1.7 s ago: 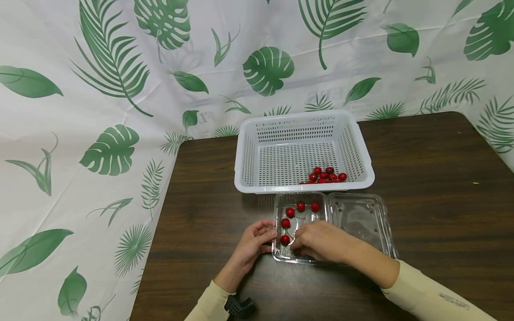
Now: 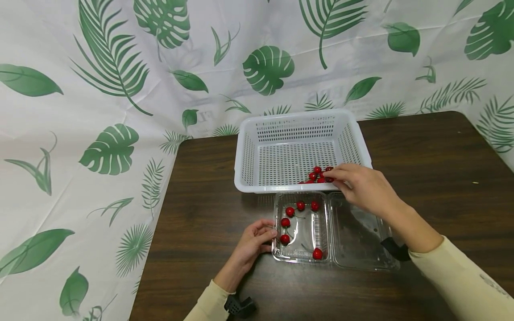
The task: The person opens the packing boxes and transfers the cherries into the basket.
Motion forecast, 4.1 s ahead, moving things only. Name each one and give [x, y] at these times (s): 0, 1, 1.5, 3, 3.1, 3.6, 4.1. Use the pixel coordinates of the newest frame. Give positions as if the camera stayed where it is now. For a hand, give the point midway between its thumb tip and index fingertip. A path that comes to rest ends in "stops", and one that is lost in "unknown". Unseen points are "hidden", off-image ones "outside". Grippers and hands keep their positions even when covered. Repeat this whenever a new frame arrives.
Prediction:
red cherry: [285, 239] [285, 239] [285, 239] [287, 244] [286, 244] [289, 244] [296, 224]
right hand: [332, 180] [322, 188] [292, 233] [290, 244] [290, 245] [292, 244] [299, 227]

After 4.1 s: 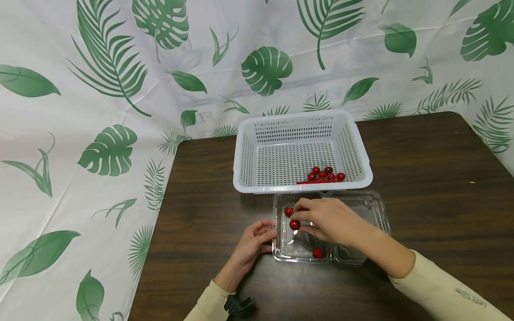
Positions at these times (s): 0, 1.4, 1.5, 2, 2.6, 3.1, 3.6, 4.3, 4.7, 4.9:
red cherry: [295, 224] [330, 179] [330, 178] hidden hidden hidden hidden hidden hidden hidden
red cherry: [288, 211] [288, 211] [288, 211] [288, 211] [288, 211] [290, 212] [295, 212] [296, 210] [299, 205] [307, 193]
right hand: [298, 227] [330, 180] [331, 179] [332, 180] [300, 213] [292, 220] [296, 222] [295, 220] [299, 207] [308, 196]

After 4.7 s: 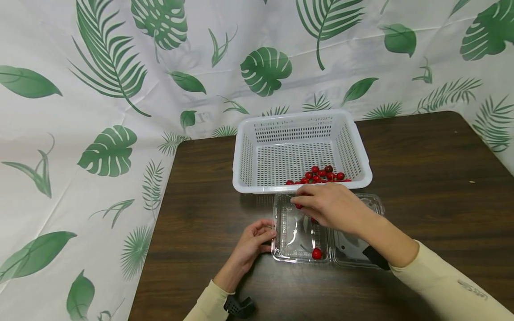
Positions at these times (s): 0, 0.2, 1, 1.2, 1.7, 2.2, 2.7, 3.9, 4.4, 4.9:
red cherry: [299, 205] [307, 193] hidden hidden hidden hidden hidden hidden hidden hidden
red cherry: [317, 253] [317, 253] [317, 253] [317, 253] [317, 253] [317, 253] [318, 255] hidden hidden [321, 187]
right hand: [298, 208] [307, 196] [324, 180] [325, 180] [326, 179] [305, 210] [310, 242] [309, 242] [306, 222] [317, 191]

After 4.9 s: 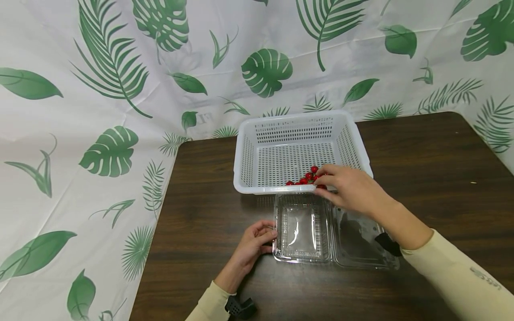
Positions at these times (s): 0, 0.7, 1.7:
red cherry: [321, 187] [327, 178] hidden
right hand: [317, 192] [329, 178] [332, 175]

